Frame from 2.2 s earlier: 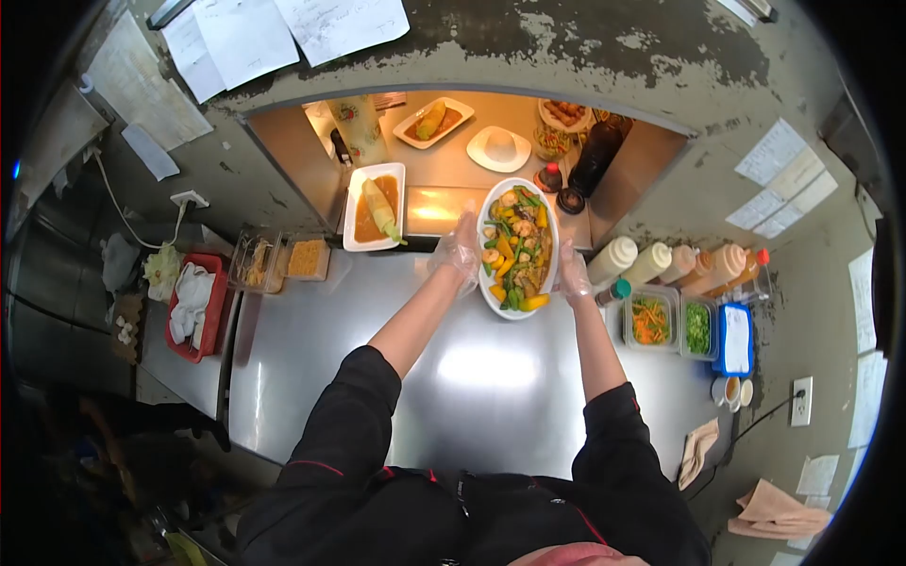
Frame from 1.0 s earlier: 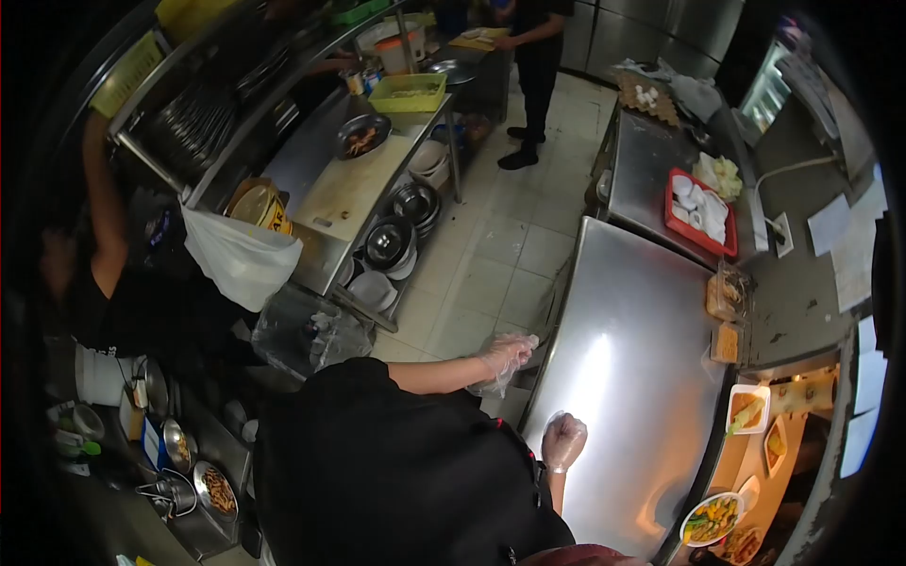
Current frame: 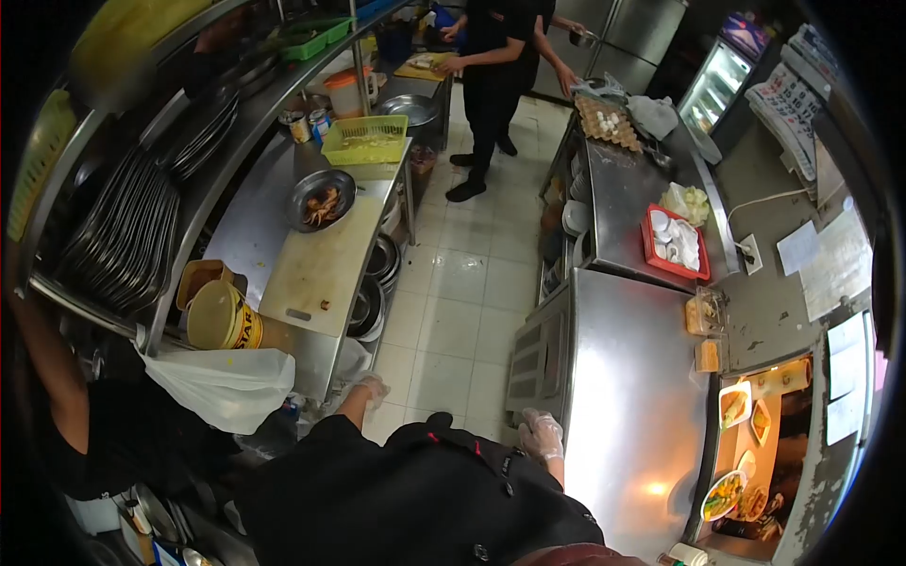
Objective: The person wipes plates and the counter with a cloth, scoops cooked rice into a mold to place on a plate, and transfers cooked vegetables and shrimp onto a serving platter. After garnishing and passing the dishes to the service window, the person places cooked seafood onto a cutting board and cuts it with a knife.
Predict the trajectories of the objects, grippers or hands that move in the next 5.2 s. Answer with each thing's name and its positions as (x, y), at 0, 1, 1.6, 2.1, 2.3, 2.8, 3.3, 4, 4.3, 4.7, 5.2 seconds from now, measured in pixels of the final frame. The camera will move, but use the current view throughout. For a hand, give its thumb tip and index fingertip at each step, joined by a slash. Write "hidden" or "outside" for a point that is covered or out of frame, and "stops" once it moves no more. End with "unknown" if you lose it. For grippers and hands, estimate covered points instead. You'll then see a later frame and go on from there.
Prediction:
left hand: (389, 394)/(382, 391) (376, 485)/(378, 483) (361, 448)/(361, 444) (354, 368)/(355, 365) (351, 356)/(349, 356) (356, 407)/(354, 408) (364, 437)/(364, 438) (368, 430)/(370, 433) (362, 433)/(363, 435) (379, 460)/(376, 461) (384, 336)/(380, 334)
right hand: (523, 427)/(528, 414) (451, 403)/(445, 396) (329, 308)/(320, 300) (336, 300)/(321, 278) (365, 301)/(350, 283) (346, 299)/(323, 278) (354, 275)/(346, 267) (345, 289)/(330, 272) (324, 308)/(312, 284) (338, 274)/(325, 272) (420, 178)/(430, 145)

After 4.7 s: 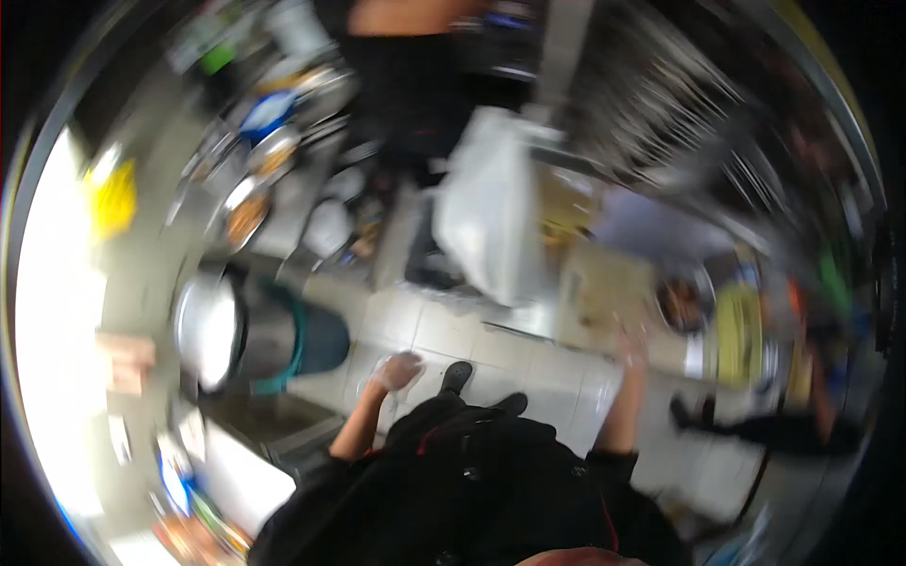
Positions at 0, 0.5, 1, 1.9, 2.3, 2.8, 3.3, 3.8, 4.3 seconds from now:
large kitchen knife: hidden hidden hidden (852, 354) (831, 335) (850, 361) (810, 405) (733, 400) (684, 349)
left hand: (422, 369)/(421, 363) (554, 386)/(556, 378) (700, 414)/(698, 410) (791, 382)/(788, 377) (787, 407)/(783, 402) (788, 410)/(784, 404) (731, 450)/(724, 444) (690, 451)/(681, 446) (614, 362)/(604, 355)
right hand: (618, 331)/(620, 314) (704, 418)/(732, 421) (758, 421)/(769, 420) (857, 363)/(857, 357) (838, 344)/(840, 338) (842, 377)/(846, 369) (808, 435)/(810, 427) (747, 432)/(750, 431) (704, 384)/(708, 383)

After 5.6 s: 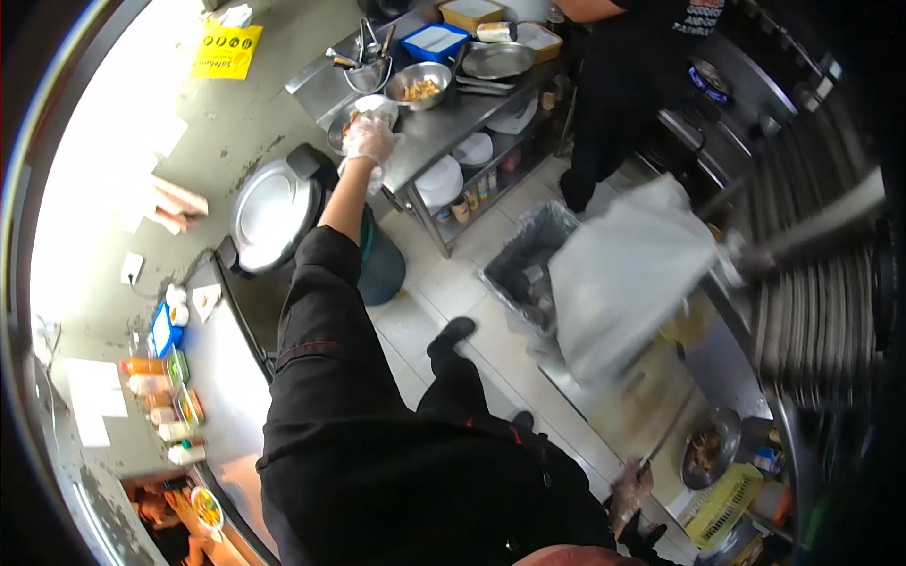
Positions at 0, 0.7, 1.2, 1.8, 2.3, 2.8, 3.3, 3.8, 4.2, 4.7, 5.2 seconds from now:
large kitchen knife: (662, 441) (631, 450) (605, 457) (609, 516) (669, 513) (681, 512) (689, 506) (691, 499) (691, 493) (700, 489) (689, 524)
metal tongs: hidden (352, 63) (435, 156) (614, 416) (726, 441) (722, 448) (717, 460) (722, 448) (711, 448) (712, 447) (721, 437)
left hand: (401, 134)/(385, 111) (347, 55)/(341, 53) (319, 77)/(319, 70) (563, 420)/(565, 412) (717, 446)/(727, 429) (718, 447)/(726, 432) (705, 465)/(709, 447) (714, 455)/(722, 437) (697, 456)/(708, 439) (695, 457)/(708, 437) (701, 434)/(726, 429)
right hand: (634, 462)/(629, 469) (576, 432)/(562, 439) (556, 456)/(548, 464) (568, 531)/(566, 529) (656, 536)/(657, 526) (670, 539)/(670, 530) (683, 534)/(682, 522) (686, 526)/(689, 512) (682, 522)/(687, 508) (684, 523)/(693, 508) (667, 548)/(683, 541)

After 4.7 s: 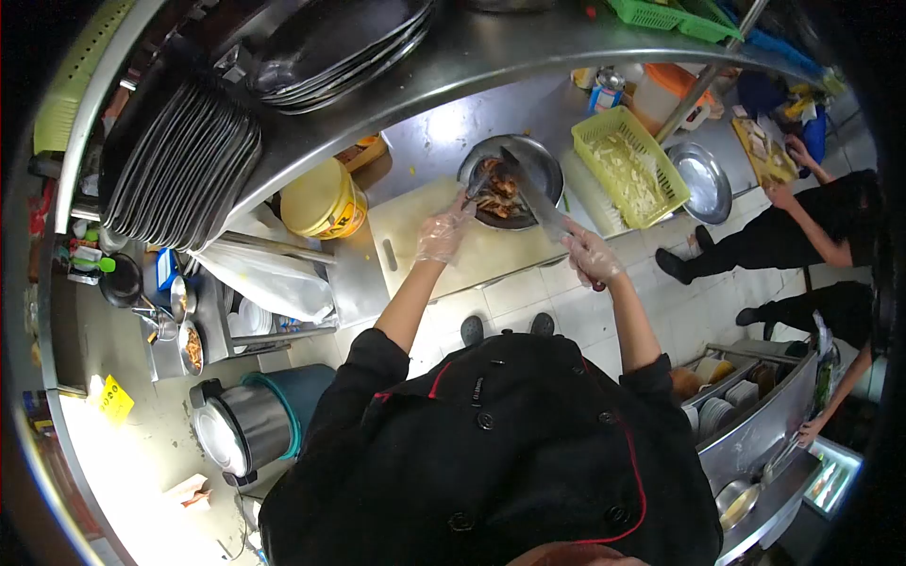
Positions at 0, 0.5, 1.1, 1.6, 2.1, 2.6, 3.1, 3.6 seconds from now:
large kitchen knife: (541, 207) (597, 228) (586, 216) (592, 210) (588, 221) (589, 233) (592, 230) (531, 285)
metal tongs: (476, 187) (464, 175) (496, 158) (525, 174) (523, 165) (530, 188) (514, 175) (396, 249)
grilled squid body piece: (495, 177) (507, 177) (515, 173) (536, 189) (532, 192) (538, 204) (531, 184) (411, 234)
left hand: (473, 213)/(463, 189) (444, 201)/(453, 169) (473, 154)/(502, 154) (502, 181)/(528, 173) (509, 162)/(504, 158) (506, 184)/(509, 179) (495, 183)/(495, 188) (396, 264)/(402, 269)
right hand: (566, 242)/(565, 222) (611, 267)/(617, 243) (592, 252)/(595, 225) (595, 239)/(605, 216) (589, 256)/(598, 238) (591, 270)/(599, 249) (593, 273)/(603, 249) (537, 298)/(534, 270)

